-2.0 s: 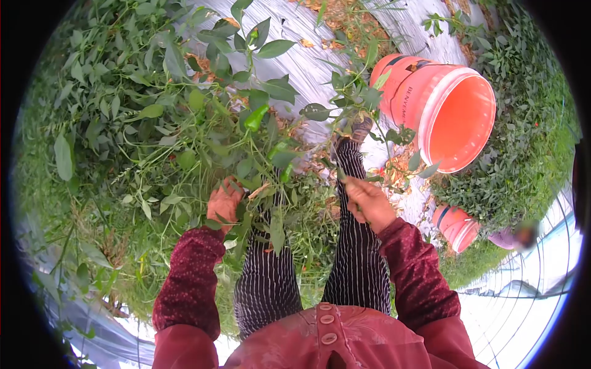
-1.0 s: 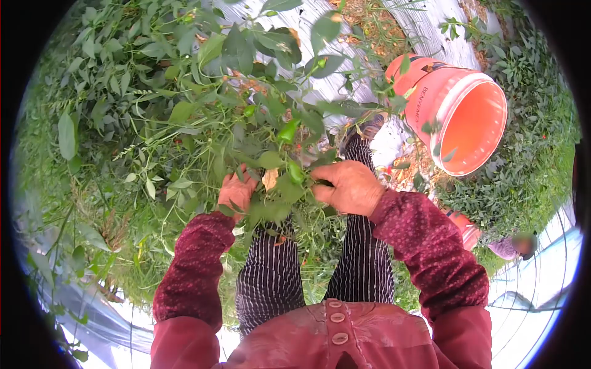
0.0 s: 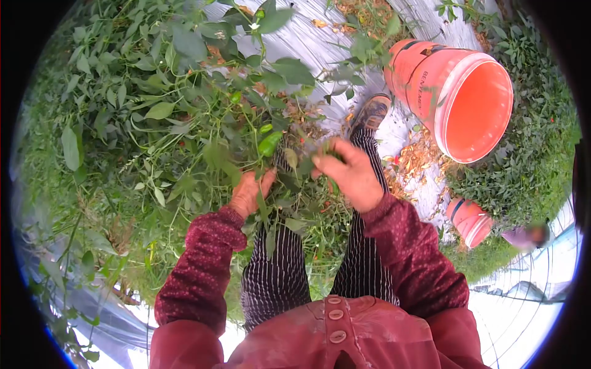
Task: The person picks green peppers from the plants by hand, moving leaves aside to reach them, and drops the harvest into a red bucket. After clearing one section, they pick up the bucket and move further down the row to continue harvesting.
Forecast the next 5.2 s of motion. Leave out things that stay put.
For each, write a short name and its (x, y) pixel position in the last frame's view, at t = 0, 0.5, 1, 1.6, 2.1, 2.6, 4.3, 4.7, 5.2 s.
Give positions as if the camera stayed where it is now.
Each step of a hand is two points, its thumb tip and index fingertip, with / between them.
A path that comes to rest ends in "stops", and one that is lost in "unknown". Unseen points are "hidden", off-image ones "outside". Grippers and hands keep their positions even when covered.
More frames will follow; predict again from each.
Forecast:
handful of green peppers: (270, 143) hidden hidden hidden hidden (471, 142) hidden hidden hidden
left hand: (270, 177)/(270, 175) (272, 178)/(273, 172) (278, 185)/(274, 182) (288, 169)/(283, 158) (279, 182)/(276, 176) (235, 196)/(235, 185) (205, 227)/(212, 211) (171, 143)/(175, 132) (205, 139)/(207, 124)
right hand: (313, 163)/(312, 159) (275, 171)/(274, 153) (287, 241)/(281, 236) (290, 183)/(291, 172) (288, 199)/(290, 191) (482, 133)/(470, 116) (212, 170)/(213, 163) (217, 180)/(213, 171) (219, 186)/(213, 176)

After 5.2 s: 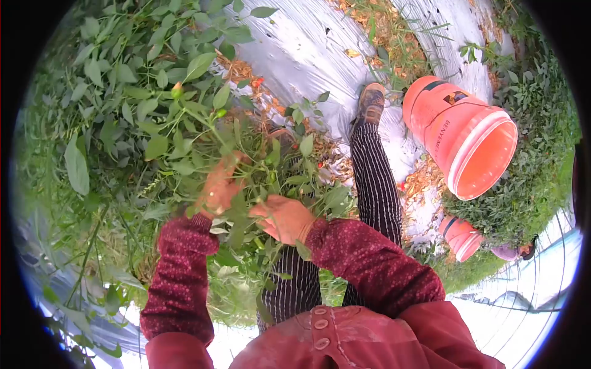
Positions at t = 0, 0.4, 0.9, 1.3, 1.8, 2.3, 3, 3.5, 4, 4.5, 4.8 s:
left hand: (244, 175)/(245, 158) (232, 143)/(236, 142) (201, 190)/(200, 176) (238, 141)/(236, 136) (243, 180)/(240, 166) (241, 178)/(242, 165) (250, 195)/(251, 190) (237, 205)/(234, 201) (241, 209)/(236, 202) (278, 212)/(263, 206) (283, 138)/(285, 136)
right hand: (260, 224)/(252, 213) (256, 216)/(258, 210) (253, 220)/(253, 213) (247, 232)/(246, 227) (245, 237)/(245, 234) (243, 240)/(246, 238) (240, 240)/(238, 236) (239, 245)/(237, 241) (246, 248)/(245, 243) (236, 242)/(232, 236) (241, 243)/(238, 237)

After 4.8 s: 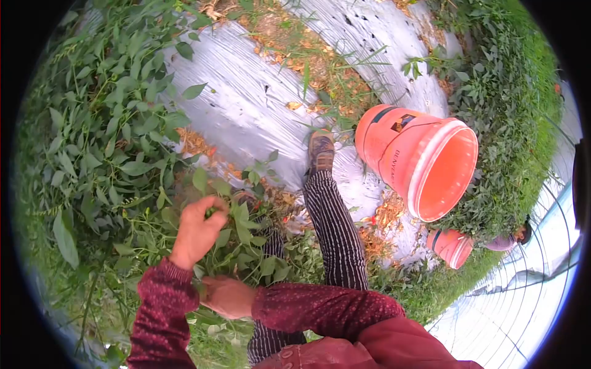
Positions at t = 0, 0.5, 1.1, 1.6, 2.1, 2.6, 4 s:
red plastic bucket: (418, 159) (418, 159) (418, 159) (421, 157) (428, 142) (397, 45) (336, 18)
handful of green peppers: hidden (262, 190) (486, 148) hidden hidden hidden hidden
left hand: (225, 216)/(227, 213) (273, 193)/(277, 191) (482, 208)/(482, 178) (259, 175)/(238, 155) (212, 278)/(182, 261) (231, 275)/(214, 263) (109, 288)/(108, 287)
right hand: (213, 306)/(210, 301) (291, 198)/(292, 177) (349, 213)/(345, 189) (422, 203)/(408, 200) (437, 186)/(428, 178) (431, 107)/(417, 102) (332, 82)/(325, 81)

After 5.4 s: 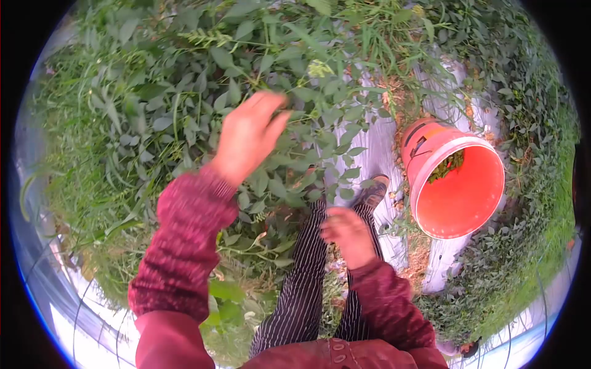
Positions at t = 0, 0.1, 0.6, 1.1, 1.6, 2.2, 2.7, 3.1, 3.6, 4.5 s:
handful of green peppers: hidden hidden hidden hidden hidden hidden (271, 168) (271, 176) (273, 194) (253, 222)
left hand: (282, 123)/(279, 110) (303, 122)/(302, 100) (271, 186)/(282, 168) (250, 205)/(265, 184) (254, 217)/(257, 202) (295, 162)/(297, 137) (286, 169)/(286, 160) (286, 173)/(288, 167) (281, 195)/(279, 181) (275, 218)/(274, 213)
right hand: (336, 220)/(332, 211) (303, 225)/(299, 217) (311, 199)/(311, 185) (349, 154)/(357, 136) (280, 232)/(275, 214) (276, 243)/(270, 224) (306, 201)/(302, 202) (316, 193)/(309, 189) (309, 205)/(301, 200) (294, 217)/(293, 206)

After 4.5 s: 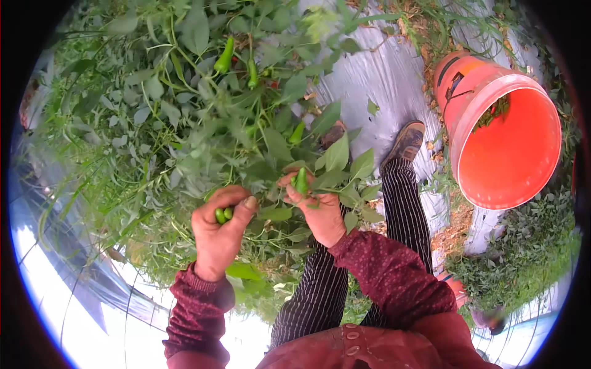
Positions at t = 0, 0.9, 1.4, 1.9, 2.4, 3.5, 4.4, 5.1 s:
handful of green peppers: (223, 215) (276, 256) (355, 253) (431, 242) (484, 228) hidden hidden hidden
left hand: (253, 205)/(251, 199) (305, 254)/(303, 239) (289, 156)/(284, 147) (293, 203)/(298, 188) (482, 233)/(481, 216) (323, 173)/(329, 160) (267, 190)/(263, 183) (272, 218)/(276, 192)
right hand: (293, 192)/(290, 179) (291, 202)/(286, 179) (281, 249)/(279, 231) (289, 256)/(278, 233) (272, 250)/(265, 228) (281, 257)/(278, 246) (288, 248)/(289, 241) (304, 251)/(301, 242)

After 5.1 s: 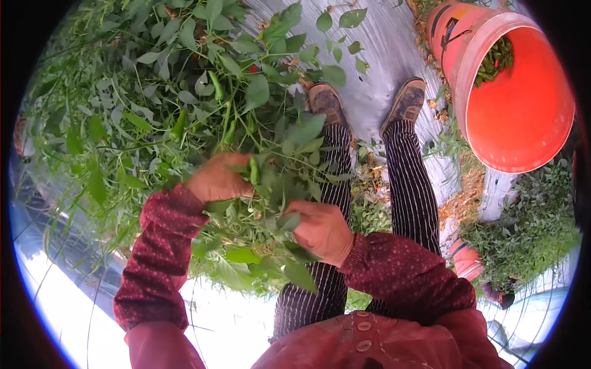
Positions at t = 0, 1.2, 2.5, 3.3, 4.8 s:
handful of green peppers: (253, 171) hidden (221, 182) hidden hidden
left hand: (256, 197)/(260, 168) (253, 247)/(266, 232) (223, 182)/(220, 167) (263, 144)/(269, 127) (236, 150)/(236, 141)
right hand: (291, 232)/(286, 222) (269, 199)/(241, 185) (260, 185)/(251, 150) (259, 203)/(257, 181) (246, 199)/(247, 182)

